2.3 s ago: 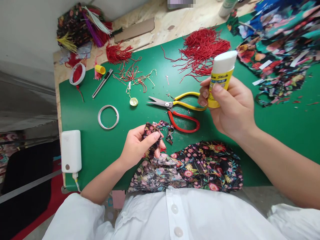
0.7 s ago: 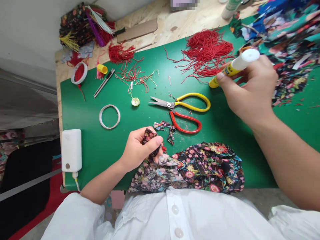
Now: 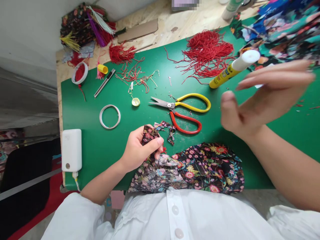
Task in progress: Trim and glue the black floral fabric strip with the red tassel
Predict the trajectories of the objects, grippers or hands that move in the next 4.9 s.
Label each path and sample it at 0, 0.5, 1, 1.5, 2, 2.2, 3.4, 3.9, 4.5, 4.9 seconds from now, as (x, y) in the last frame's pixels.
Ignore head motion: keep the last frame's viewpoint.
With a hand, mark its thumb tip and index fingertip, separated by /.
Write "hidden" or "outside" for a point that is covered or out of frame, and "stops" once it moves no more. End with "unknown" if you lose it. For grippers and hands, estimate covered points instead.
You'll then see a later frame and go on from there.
scissors with red and yellow handles: (177, 108) (177, 107) (180, 111) (189, 124) (197, 133) (199, 132) (191, 137) (192, 141) (189, 152) (189, 151)
black floral fabric strip with red tassel: (150, 138) (153, 138) (155, 130) (153, 124) (155, 124) (156, 123) (150, 128) (138, 128) (138, 133) (140, 131)
left hand: (165, 137)/(156, 142) (165, 137)/(158, 141) (162, 148)/(175, 144) (167, 140)/(176, 138) (170, 141)/(176, 136) (160, 139)/(173, 138) (165, 136)/(167, 134) (154, 134)/(154, 132) (157, 139)/(154, 138) (158, 137)/(157, 137)
right hand: (225, 95)/(235, 82) (179, 114)/(179, 104) (179, 117)/(186, 108) (175, 136)/(183, 124) (173, 150)/(185, 132) (174, 147)/(184, 129) (172, 146)/(185, 132) (174, 154)/(187, 141) (173, 163)/(183, 155) (175, 162)/(181, 157)

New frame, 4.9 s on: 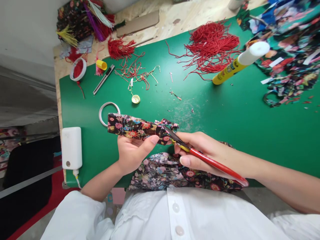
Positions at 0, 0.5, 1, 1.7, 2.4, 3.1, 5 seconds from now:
right hand: (176, 161)/(182, 156) (173, 158)/(181, 156) (175, 157)/(176, 156) (176, 155)/(182, 158) (183, 160)/(179, 154) (177, 162)/(179, 154) (178, 159)/(182, 153)

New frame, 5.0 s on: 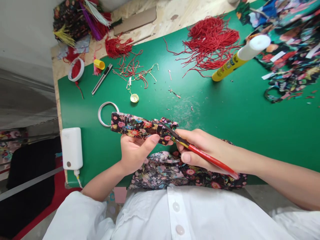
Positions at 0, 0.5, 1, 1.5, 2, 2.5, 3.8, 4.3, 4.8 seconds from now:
black floral fabric strip with red tassel: (142, 128) (140, 128) (140, 128) (140, 127) (141, 127) (141, 127) (138, 127) (140, 127) (134, 122)
left hand: (158, 133)/(155, 136) (157, 134)/(159, 136) (157, 134)/(155, 134) (155, 133)/(155, 134) (156, 133)/(157, 135) (156, 132)/(157, 137) (152, 132)/(154, 130) (155, 133)/(155, 134) (148, 129)/(151, 131)
right hand: (177, 158)/(182, 151) (175, 153)/(180, 153) (174, 153)/(176, 155) (182, 155)/(184, 150) (174, 156)/(186, 151) (172, 152)/(180, 152) (180, 159)/(182, 150) (177, 157)/(185, 150) (176, 159)/(184, 151)

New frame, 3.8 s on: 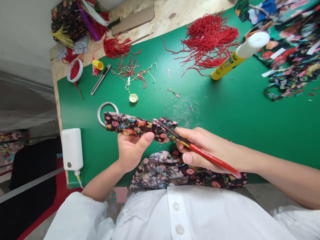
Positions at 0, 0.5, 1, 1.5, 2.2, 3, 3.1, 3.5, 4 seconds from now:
black floral fabric strip with red tassel: (137, 127) (139, 127) (132, 123) (140, 125) stops
left hand: (150, 132)/(152, 130) (154, 133)/(153, 134) (146, 129)/(149, 131) (155, 135)/(156, 147) (155, 135)/(157, 149) (157, 134)/(159, 146) (157, 134)/(159, 147) (156, 134)/(157, 149) (152, 136)/(158, 137)
right hand: (178, 159)/(182, 150) (175, 157)/(184, 149) (175, 159)/(183, 150) (177, 162)/(181, 158) (174, 160)/(185, 153) (174, 158)/(179, 155) (174, 157)/(180, 155) (174, 155)/(181, 155) (177, 158)/(184, 156)

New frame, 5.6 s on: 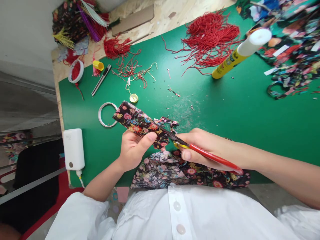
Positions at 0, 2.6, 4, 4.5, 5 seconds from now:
black floral fabric strip with red tassel: (142, 125) (147, 129) (152, 132) (154, 136) (154, 137)
left hand: (152, 132)/(156, 135) (157, 136)/(162, 138) (164, 138)/(163, 133) (150, 132)/(152, 150) (152, 133)/(154, 151)
right hand: (179, 155)/(183, 155) (181, 158)/(179, 156) (176, 151)/(181, 153) (179, 155)/(182, 158) (184, 156)/(190, 162)

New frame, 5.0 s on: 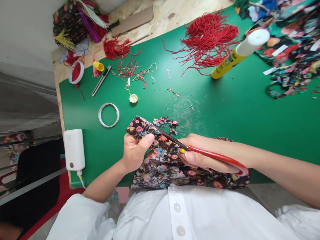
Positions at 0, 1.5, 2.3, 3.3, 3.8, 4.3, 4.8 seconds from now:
black floral fabric strip with red tassel: (154, 137) (156, 138) (158, 137) (160, 139) (158, 139) (161, 141) (161, 142)
left hand: (152, 133)/(153, 151) (152, 133)/(156, 153) (155, 132)/(159, 151) (159, 132)/(158, 149) (146, 125)/(149, 131) (151, 127)/(152, 134) (150, 129)/(152, 134)
right hand: (183, 156)/(189, 162) (179, 153)/(188, 162) (180, 149)/(199, 167) (177, 147)/(200, 168) (180, 149)/(198, 163) (184, 149)/(201, 168) (182, 149)/(201, 169)

